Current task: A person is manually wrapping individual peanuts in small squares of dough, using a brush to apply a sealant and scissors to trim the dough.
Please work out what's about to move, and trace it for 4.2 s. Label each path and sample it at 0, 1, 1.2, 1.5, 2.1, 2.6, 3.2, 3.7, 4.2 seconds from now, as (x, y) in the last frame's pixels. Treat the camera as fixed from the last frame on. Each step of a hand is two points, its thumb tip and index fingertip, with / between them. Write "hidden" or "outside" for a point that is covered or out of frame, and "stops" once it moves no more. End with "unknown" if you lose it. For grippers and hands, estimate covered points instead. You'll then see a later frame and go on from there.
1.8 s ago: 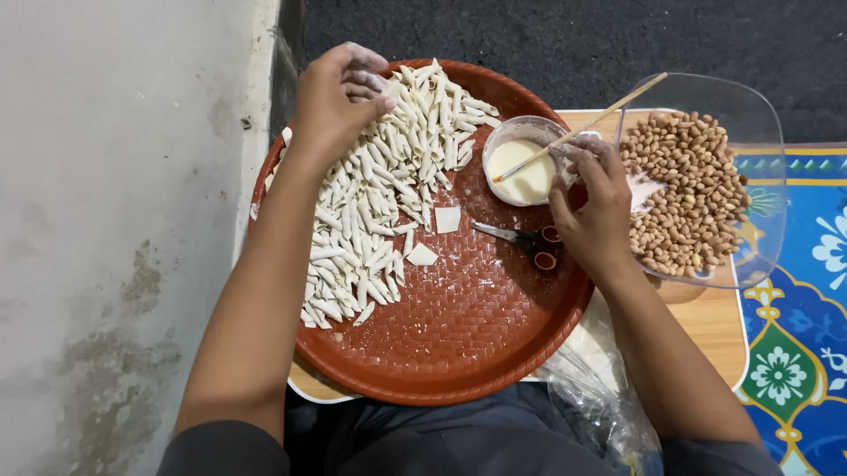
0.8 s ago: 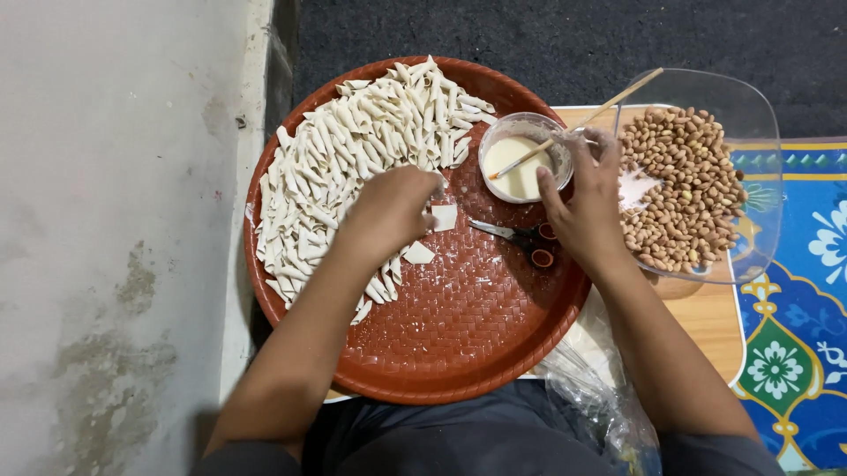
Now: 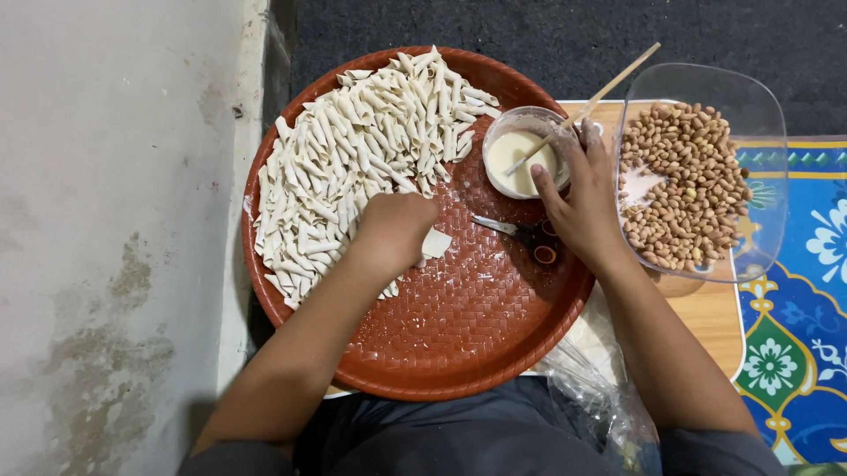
wooden-handled brush: (582, 110) (599, 101) (604, 102) (603, 133) (619, 155) (627, 160) (618, 193) (626, 188) (628, 187)
small dough square: (435, 243) (455, 235) (463, 236) (473, 212) (472, 177) (472, 177) (478, 165) stops
left hand: (409, 257)/(416, 234) (439, 238)/(438, 216) (455, 250)/(465, 210) (473, 222)/(473, 218) (479, 186)/(473, 162) (467, 176)/(467, 159) (465, 177)/(463, 161) (462, 176)/(466, 163) (469, 182)/(477, 169)
right hand: (536, 168)/(551, 139) (555, 165)/(565, 133) (553, 159)/(563, 132) (562, 157)/(586, 154) (580, 156)/(600, 153) (592, 153)/(617, 155) (569, 183)/(600, 183) (577, 173)/(604, 178) (576, 172)/(615, 175)

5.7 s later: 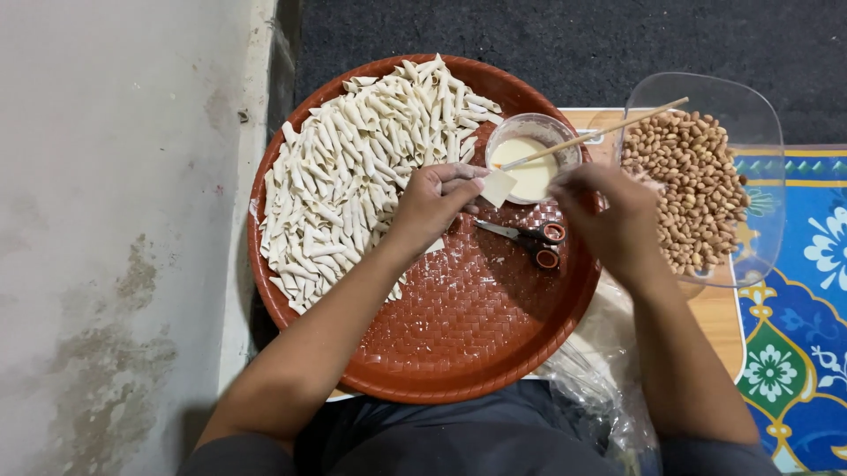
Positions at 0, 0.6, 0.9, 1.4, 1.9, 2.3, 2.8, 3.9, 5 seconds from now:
left hand: (478, 187)/(481, 177) (484, 194)/(484, 188) (481, 192)/(484, 186) (489, 202)/(494, 190) (483, 197)/(488, 190) (488, 198)/(493, 188) (488, 199)/(497, 190) (499, 206)/(497, 201) (476, 209)/(486, 218)
right hand: (550, 191)/(553, 177) (519, 204)/(515, 210) (519, 206)/(514, 210) (523, 201)/(519, 206) (521, 204)/(520, 208) (527, 201)/(522, 202) (529, 200)/(523, 198) (525, 193)/(524, 198) (520, 196)/(520, 201)

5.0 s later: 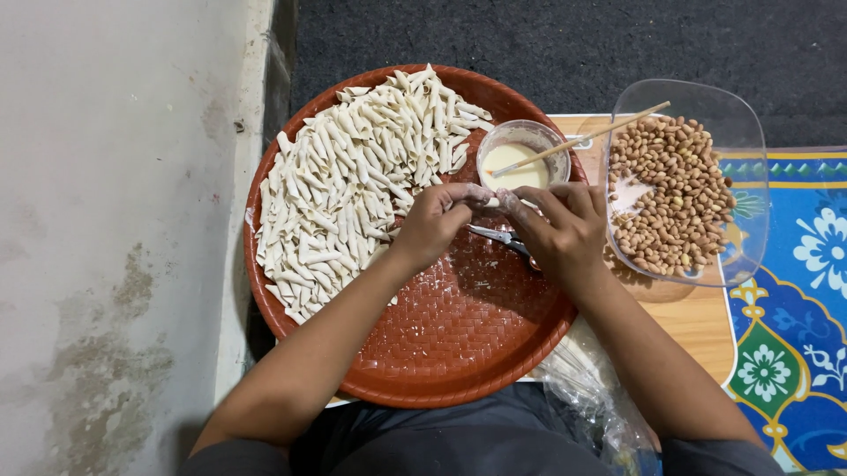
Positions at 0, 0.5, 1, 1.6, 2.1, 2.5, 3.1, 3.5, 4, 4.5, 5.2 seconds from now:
small dough square: (492, 201) (501, 201) (501, 200) (502, 203) (510, 204) (514, 196) (572, 177) (515, 103) (447, 89) hidden hidden
small dough square: hidden hidden hidden hidden (425, 251) (424, 249) (458, 306) stops
left hand: (473, 211)/(483, 221) (500, 207)/(491, 213) (501, 206)/(477, 216) (496, 204)/(479, 206) (474, 189)/(463, 203) (421, 253)/(416, 230) (468, 293)/(457, 291) (472, 308)/(475, 303) (429, 195)/(435, 185) (392, 145)/(394, 118) (400, 136)/(401, 119)
right hand: (516, 199)/(516, 203) (512, 208)/(514, 209) (509, 212)/(509, 221) (506, 223)/(500, 220) (509, 218)/(506, 224) (517, 211)/(513, 216) (567, 191)/(565, 200) (520, 120)/(524, 122) (449, 80)/(456, 80) (452, 206)/(446, 206) (449, 100)/(457, 74)

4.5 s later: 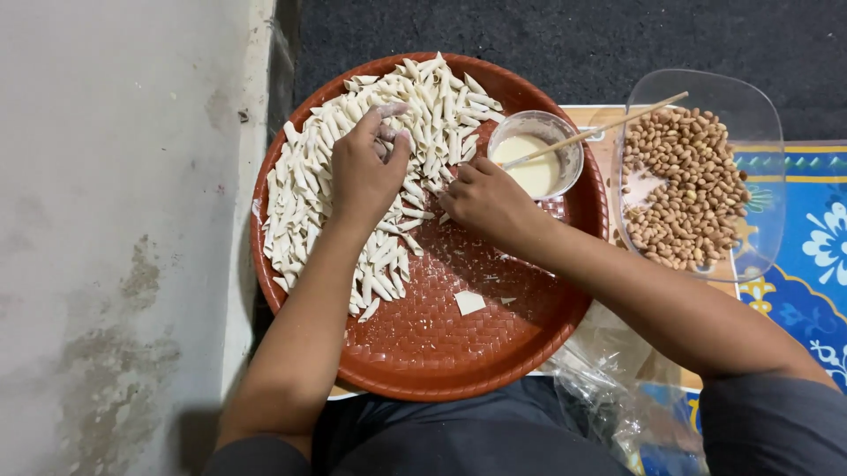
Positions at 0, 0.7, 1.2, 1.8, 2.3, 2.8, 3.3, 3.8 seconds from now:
clear plastic bag of dough sheets: (602, 370) (602, 370) (602, 370) (602, 370) (633, 342) stops
left hand: (400, 139)/(403, 112) (408, 130)/(410, 113) (425, 132)/(432, 136) (555, 244)/(567, 196) (568, 297)/(571, 220) (584, 319)/(595, 249) (489, 250)/(488, 186) (467, 314)/(474, 291)
right hand: (460, 201)/(455, 201) (458, 93)/(466, 67) (679, 333)/(640, 302) (672, 292)/(679, 279) (667, 332)/(640, 297) (644, 332)/(642, 326) (625, 332)/(656, 325) (633, 331)/(657, 330)

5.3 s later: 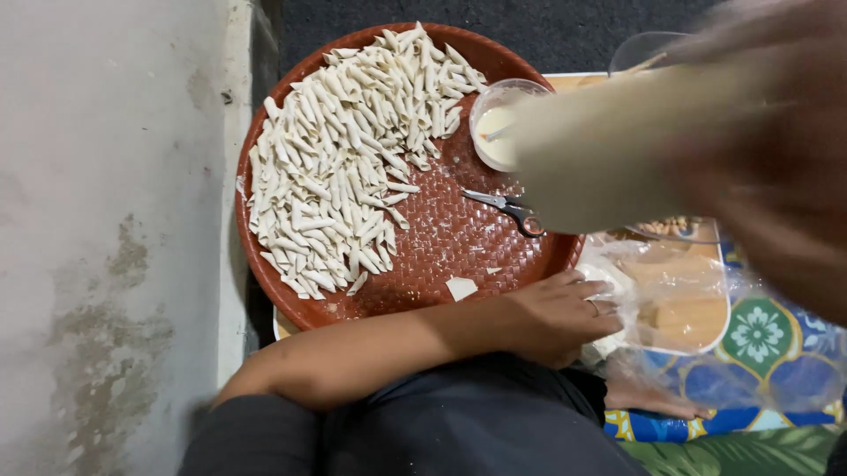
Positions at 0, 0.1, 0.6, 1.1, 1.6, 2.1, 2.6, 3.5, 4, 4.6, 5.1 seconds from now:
clear plastic bag of dough sheets: (629, 304) (618, 307) (584, 319) stops
large square dough sheet: (602, 152) (502, 169) (461, 216) (458, 195) (464, 210) (454, 243) (454, 249) (455, 250) (458, 249) (460, 214) (461, 220)
left hand: (582, 338)/(618, 321) (565, 352)/(610, 329) (449, 188)/(426, 158) (431, 202)/(433, 172) (452, 190)/(445, 167) (442, 232)/(439, 186) (430, 228)/(447, 202) (422, 229)/(440, 205) (431, 230)/(450, 195) (455, 211)/(448, 208) (457, 217)/(453, 218)
right hand: (628, 162)/(633, 81) (554, 170)/(552, 101) (480, 205)/(486, 154) (479, 200)/(483, 179) (489, 190)/(491, 175) (479, 221)/(479, 207) (480, 227)/(476, 218) (476, 238)/(473, 211) (475, 238)/(468, 208) (487, 192)/(490, 181) (482, 191)/(470, 179)

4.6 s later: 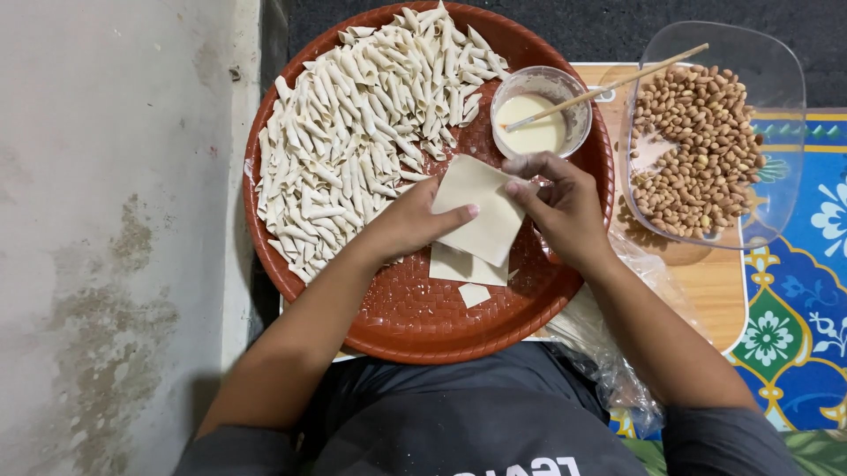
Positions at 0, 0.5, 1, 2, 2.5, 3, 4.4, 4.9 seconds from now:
scissors with black and orange handles: hidden hidden hidden (525, 198) (525, 195) (500, 233) (510, 221) (509, 230)
large square dough sheet: (478, 209) (479, 215) (481, 213) (457, 175) (434, 148) (430, 137) (439, 177) (446, 188)
left hand: (473, 206)/(465, 201) (474, 213)/(469, 212) (458, 209)/(457, 204) (424, 178)/(442, 153) (406, 139)/(409, 129) (404, 137)/(401, 122) (416, 198)/(428, 174) (424, 209)/(438, 185)
right hand: (507, 187)/(511, 175) (503, 187)/(491, 173) (502, 183)/(509, 172) (561, 222)/(549, 188) (546, 226)/(549, 193) (487, 258)/(486, 223) (515, 262)/(513, 231) (511, 274)/(511, 244)

